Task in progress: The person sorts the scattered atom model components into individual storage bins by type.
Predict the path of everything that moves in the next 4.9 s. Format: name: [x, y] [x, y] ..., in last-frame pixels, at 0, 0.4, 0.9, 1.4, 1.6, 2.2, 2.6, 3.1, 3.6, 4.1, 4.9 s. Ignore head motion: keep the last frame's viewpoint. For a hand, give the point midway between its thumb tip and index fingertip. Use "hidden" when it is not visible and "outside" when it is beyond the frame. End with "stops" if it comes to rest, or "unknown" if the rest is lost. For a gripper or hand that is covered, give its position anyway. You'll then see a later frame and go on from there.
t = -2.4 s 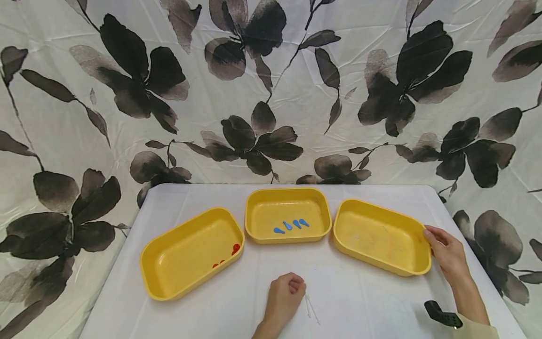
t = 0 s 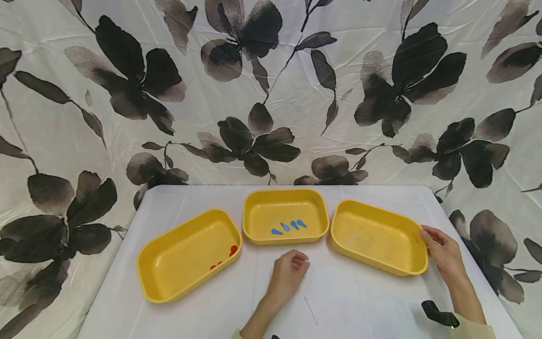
thin white bond stick: [302, 280] [307, 274] [316, 259] [330, 241] [336, 238] [349, 236] hidden hidden hidden hidden hidden
left hand: [301, 261] [307, 249] [316, 236] [326, 226] [331, 223] [343, 222] [350, 226] [355, 233] stops

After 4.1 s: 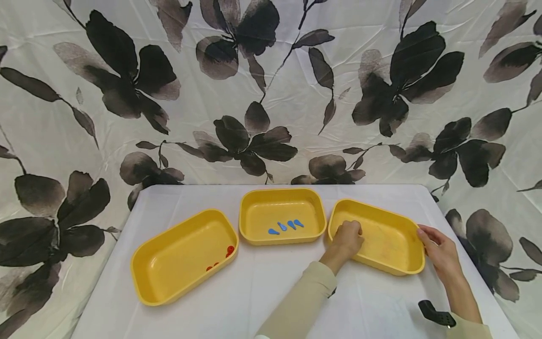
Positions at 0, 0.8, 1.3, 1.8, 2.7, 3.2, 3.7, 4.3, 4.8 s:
left hand: [352, 235] [351, 234] [338, 236] unknown

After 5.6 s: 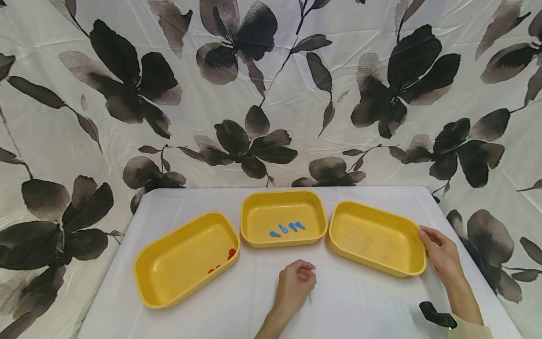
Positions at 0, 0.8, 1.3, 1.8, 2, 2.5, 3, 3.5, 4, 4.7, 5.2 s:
thin white bond stick: [310, 295] [320, 267] [326, 251] [334, 241] [338, 238] [348, 237] hidden hidden hidden hidden hidden
left hand: [306, 271] [314, 248] [319, 235] [328, 226] [333, 224] [343, 225] [348, 228] [350, 235] stops

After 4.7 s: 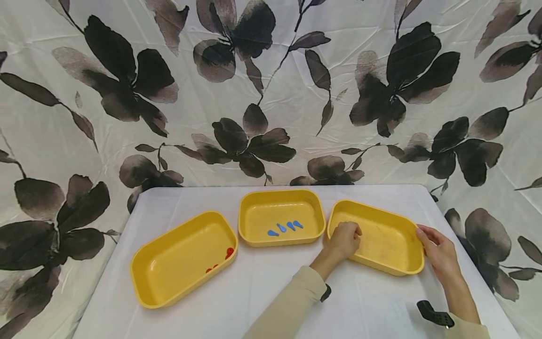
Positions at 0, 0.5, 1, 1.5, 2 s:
left hand: [349, 236] [350, 237] [346, 237] [328, 233] [311, 232]

